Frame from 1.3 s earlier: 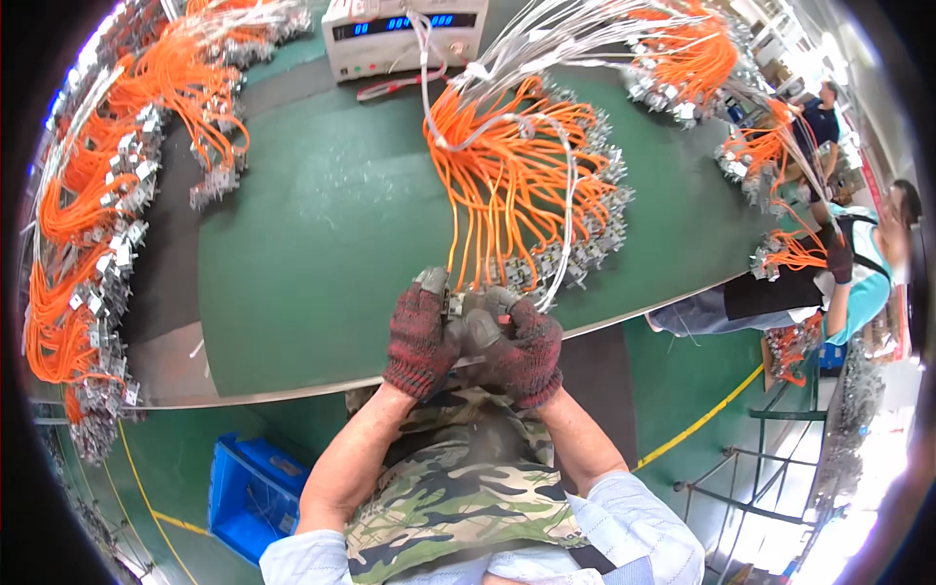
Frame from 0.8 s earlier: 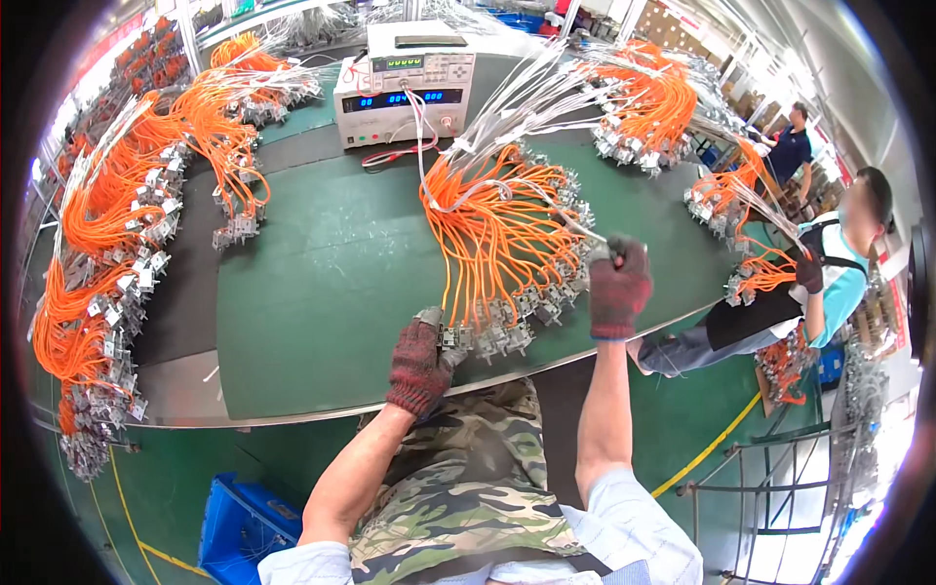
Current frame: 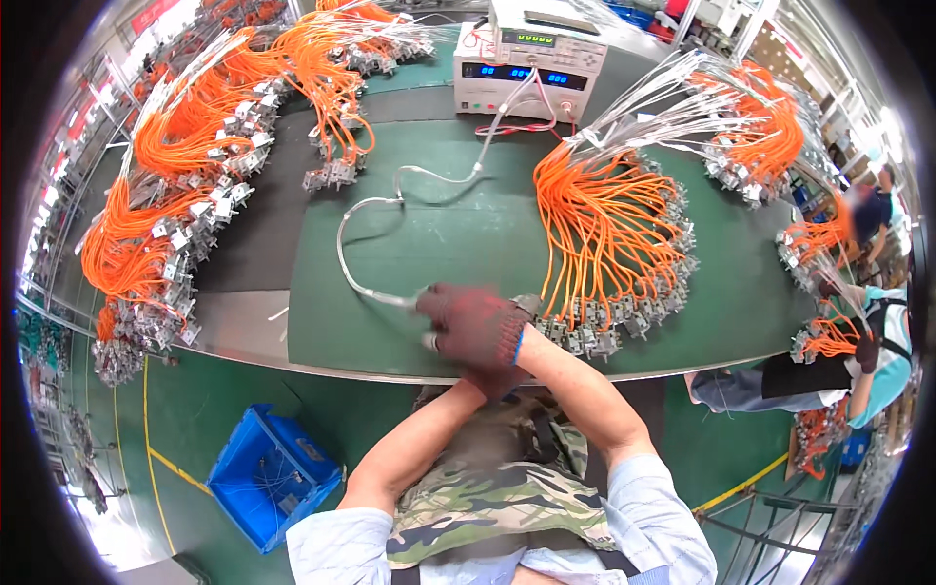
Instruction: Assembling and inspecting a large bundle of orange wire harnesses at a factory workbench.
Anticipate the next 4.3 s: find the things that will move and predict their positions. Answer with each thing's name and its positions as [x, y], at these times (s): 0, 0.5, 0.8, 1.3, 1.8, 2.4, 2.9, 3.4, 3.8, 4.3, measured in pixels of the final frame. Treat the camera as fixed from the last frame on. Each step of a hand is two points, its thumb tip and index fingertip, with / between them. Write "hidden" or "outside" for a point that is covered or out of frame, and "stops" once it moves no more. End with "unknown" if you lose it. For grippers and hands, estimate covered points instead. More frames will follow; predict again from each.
orange wire harness bundle: [607, 212] [603, 213] [611, 200] [745, 212] [795, 210] [757, 146] stops
white test cable with clips: [366, 205] [402, 207] [409, 208] [452, 192] [489, 159] [656, 85] [536, 207] [582, 170] stops
orange wire harness bundle: [322, 44] [322, 44] [322, 44] [322, 44] [322, 44] [322, 44] [322, 44] [322, 60] [338, 82] [377, 99]
left hand: [529, 362]/[525, 322] [548, 366]/[537, 317] [405, 191]/[392, 167] [415, 174]/[418, 178] [456, 117]/[427, 118] [726, 74]/[655, 35] [446, 37]/[418, 13] [338, 12]/[323, 16] [342, 51]/[348, 57] [336, 78]/[353, 61]
right hand: [432, 336]/[417, 308] [557, 172]/[571, 168] [571, 150]/[572, 151] [774, 171]/[753, 166] [791, 154]/[786, 154] [658, 275]/[617, 227] [660, 193]/[654, 197] [444, 94]/[434, 107] [375, 28]/[352, 33] [362, 5]/[352, 18]

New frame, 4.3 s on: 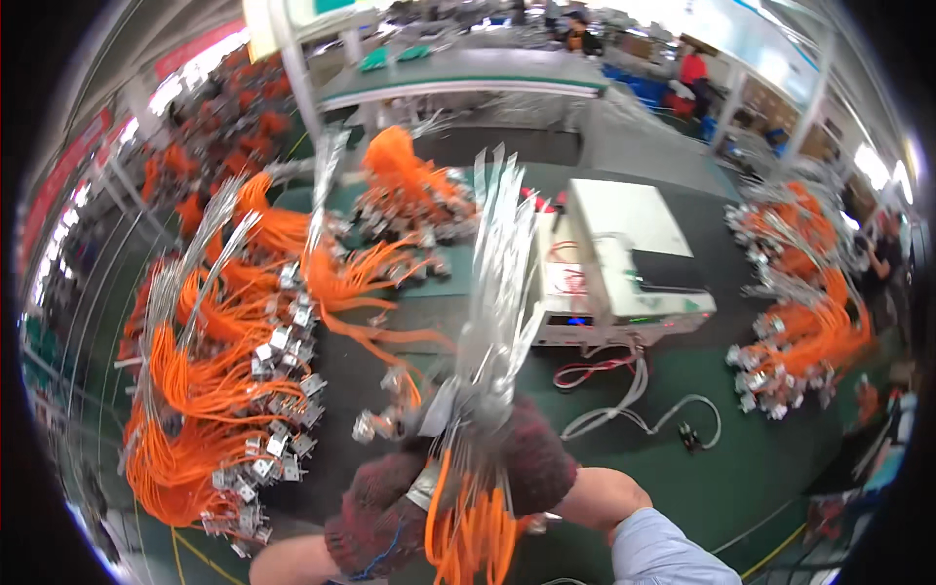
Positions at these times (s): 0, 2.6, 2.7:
orange wire harness bundle: [471, 461] [583, 558] [578, 561]
left hand: [443, 506]/[452, 470] [495, 409]/[505, 396] [502, 411]/[516, 396]
right hand: [456, 412]/[432, 385] outside/[536, 563] outside/[533, 561]

